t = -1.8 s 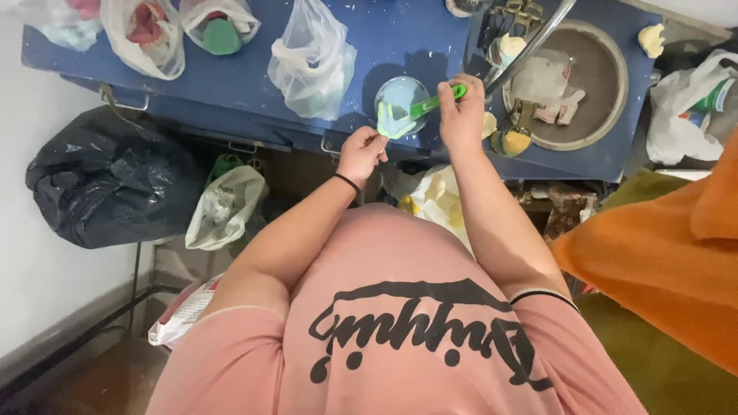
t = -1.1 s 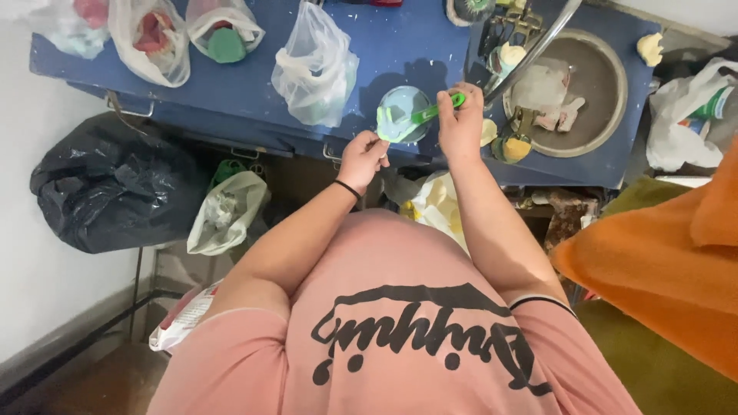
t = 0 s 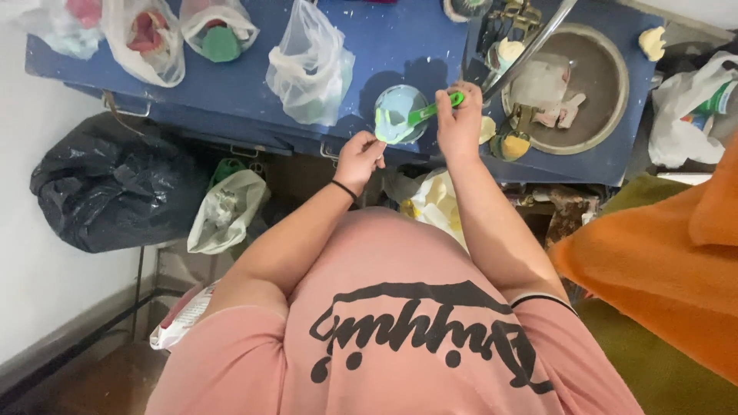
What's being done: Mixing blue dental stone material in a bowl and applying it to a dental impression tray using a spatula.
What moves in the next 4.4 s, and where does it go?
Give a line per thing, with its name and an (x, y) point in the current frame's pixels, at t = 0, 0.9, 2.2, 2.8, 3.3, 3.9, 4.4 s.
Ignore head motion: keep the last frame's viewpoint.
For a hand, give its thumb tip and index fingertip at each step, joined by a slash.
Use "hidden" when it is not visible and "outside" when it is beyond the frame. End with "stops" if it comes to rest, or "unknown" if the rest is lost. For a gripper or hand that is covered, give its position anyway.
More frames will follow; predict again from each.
U-shaped dental impression tray: (390, 128) (391, 131) (391, 131) (391, 130) (391, 129) (382, 118) (376, 116)
green mixing spatula: (428, 111) (429, 112) (427, 114) (427, 113) (428, 115) (438, 122) (429, 139)
left hand: (382, 140)/(382, 147) (383, 144)/(384, 148) (384, 144)/(384, 148) (385, 143)/(384, 150) (384, 143)/(382, 150) (371, 131)/(373, 132) (373, 130)/(374, 132)
right hand: (440, 93)/(447, 97) (443, 95)/(448, 101) (445, 94)/(444, 102) (444, 95)/(445, 103) (443, 99)/(446, 107) (450, 128)/(449, 121) (452, 135)/(446, 135)

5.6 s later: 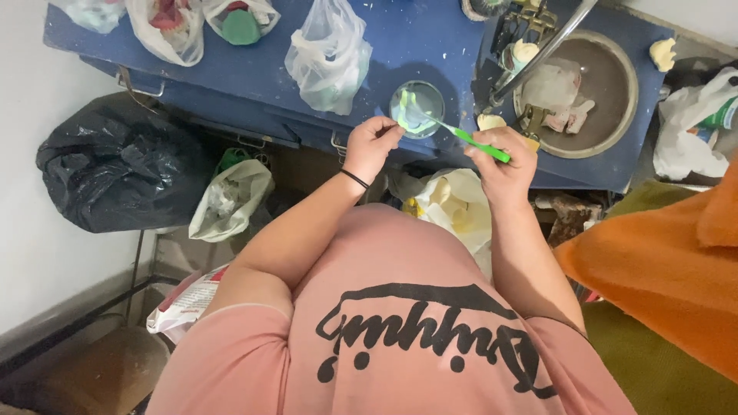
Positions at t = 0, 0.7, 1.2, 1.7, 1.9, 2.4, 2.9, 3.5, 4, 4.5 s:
U-shaped dental impression tray: (412, 114) (411, 108) (412, 109) (412, 105) (412, 104) (413, 104) (414, 106) (413, 108) (412, 110) (394, 106)
green mixing spatula: (464, 136) (473, 134) (470, 140) (481, 133) (486, 129) (484, 124) (475, 128) (459, 128) (453, 120) (441, 129)
left hand: (400, 126)/(400, 132) (398, 124)/(399, 129) (401, 121)/(401, 127) (399, 121)/(399, 126) (398, 121)/(398, 125) (398, 120)/(399, 123) (401, 121)/(402, 124) (401, 121)/(402, 125) (401, 124)/(403, 128) (385, 120)/(384, 122)
right hand: (464, 147)/(476, 140) (477, 148)/(486, 142) (474, 152)/(481, 148) (488, 145)/(496, 142) (491, 141)/(500, 138) (495, 132)/(501, 125) (481, 139)/(488, 132) (474, 130)/(479, 126) (464, 128)/(472, 124) (439, 135)/(442, 125)

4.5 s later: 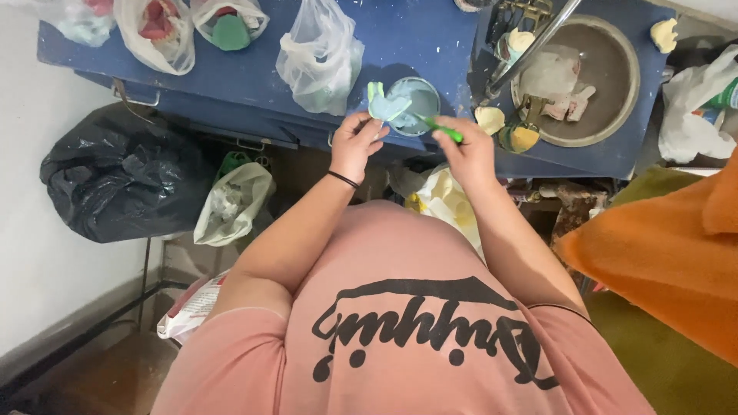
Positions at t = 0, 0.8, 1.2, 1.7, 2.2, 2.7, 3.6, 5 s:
U-shaped dental impression tray: (386, 105) (381, 106) (406, 98) (409, 97) (408, 101) (413, 103) (417, 103) (418, 106)
green mixing spatula: (435, 126) (446, 122) (454, 112) (438, 119) (452, 109) (460, 102) (473, 115) (462, 101)
left hand: (378, 119)/(377, 121) (375, 121)/(373, 126) (401, 116)/(403, 121) (404, 119)/(406, 125) stops
right hand: (433, 132)/(436, 121) (481, 131)/(470, 132) (481, 126)/(481, 117) (446, 137)/(448, 128) (466, 130)/(468, 121) (484, 109)/(479, 106) (501, 121)/(498, 113) (486, 114)/(484, 107)

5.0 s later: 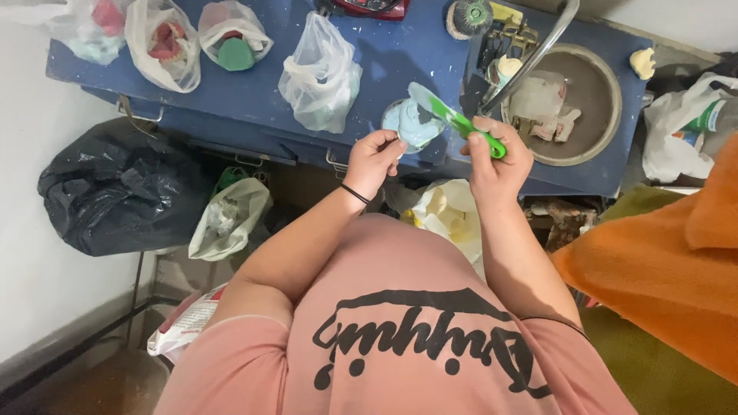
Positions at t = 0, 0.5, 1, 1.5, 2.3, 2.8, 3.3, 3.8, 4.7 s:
U-shaped dental impression tray: (415, 124) (407, 120) (405, 117) (406, 114) (391, 109) (387, 120) (375, 119) (403, 117) (412, 118)
green mixing spatula: (457, 120) (456, 144) (461, 145) (425, 157) (476, 125) (423, 147) (423, 144) (472, 128) (491, 134)
left hand: (403, 140)/(402, 145) (399, 135)/(399, 140) (396, 133)/(395, 138) (392, 133)/(393, 135) (383, 128)/(382, 127) (381, 134)/(379, 135) (371, 131)/(369, 133) (390, 134)/(388, 136) (399, 134)/(398, 135)
right hand: (479, 132)/(478, 126) (474, 157)/(476, 148) (476, 161)/(477, 152) (434, 178)/(436, 169) (503, 140)/(498, 131) (425, 154)/(425, 144) (455, 150)/(448, 155) (491, 138)/(500, 128) (505, 146)/(512, 137)

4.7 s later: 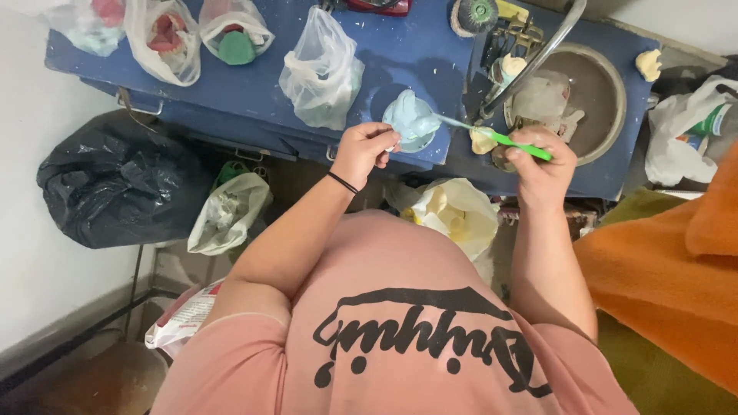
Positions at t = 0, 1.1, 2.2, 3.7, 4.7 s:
green mixing spatula: (491, 136) (474, 135) (474, 127) (484, 123) (449, 155)
right hand: (505, 148)/(513, 139) (486, 146)/(492, 137) (486, 141)/(496, 134) (509, 125)/(513, 124) (459, 170)/(463, 161)

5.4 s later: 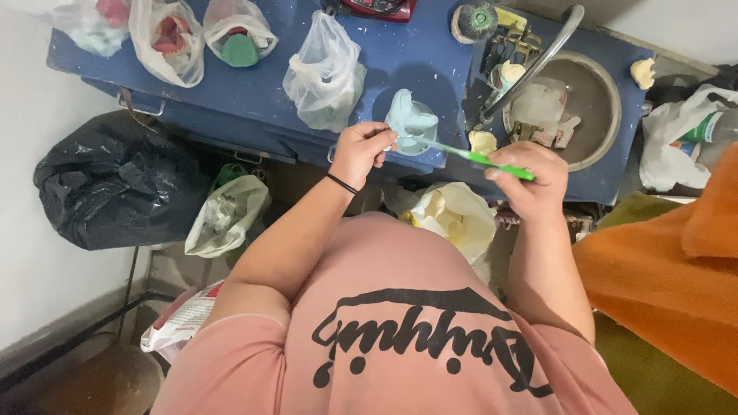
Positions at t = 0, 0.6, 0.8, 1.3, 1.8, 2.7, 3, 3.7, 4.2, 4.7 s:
U-shaped dental impression tray: (409, 116) (407, 114) (408, 114) (407, 113) (407, 113) (343, 144) (235, 248) outside outside outside
green mixing spatula: (473, 156) (484, 148) (500, 133) (487, 132) (482, 136) (449, 109) (326, 151) outside outside outside
left hand: (396, 133)/(395, 132) (393, 133)/(394, 132) (393, 132)/(394, 130) (392, 131)/(394, 129) (394, 130)/(395, 129) (338, 169)/(341, 170) (246, 270)/(243, 267) outside outside outside
right hand: (488, 166)/(491, 160) (495, 161)/(500, 155) (518, 143)/(524, 141) (512, 143)/(514, 140) (501, 150)/(505, 151) (497, 112)/(486, 111) (372, 138)/(361, 136) outside outside outside

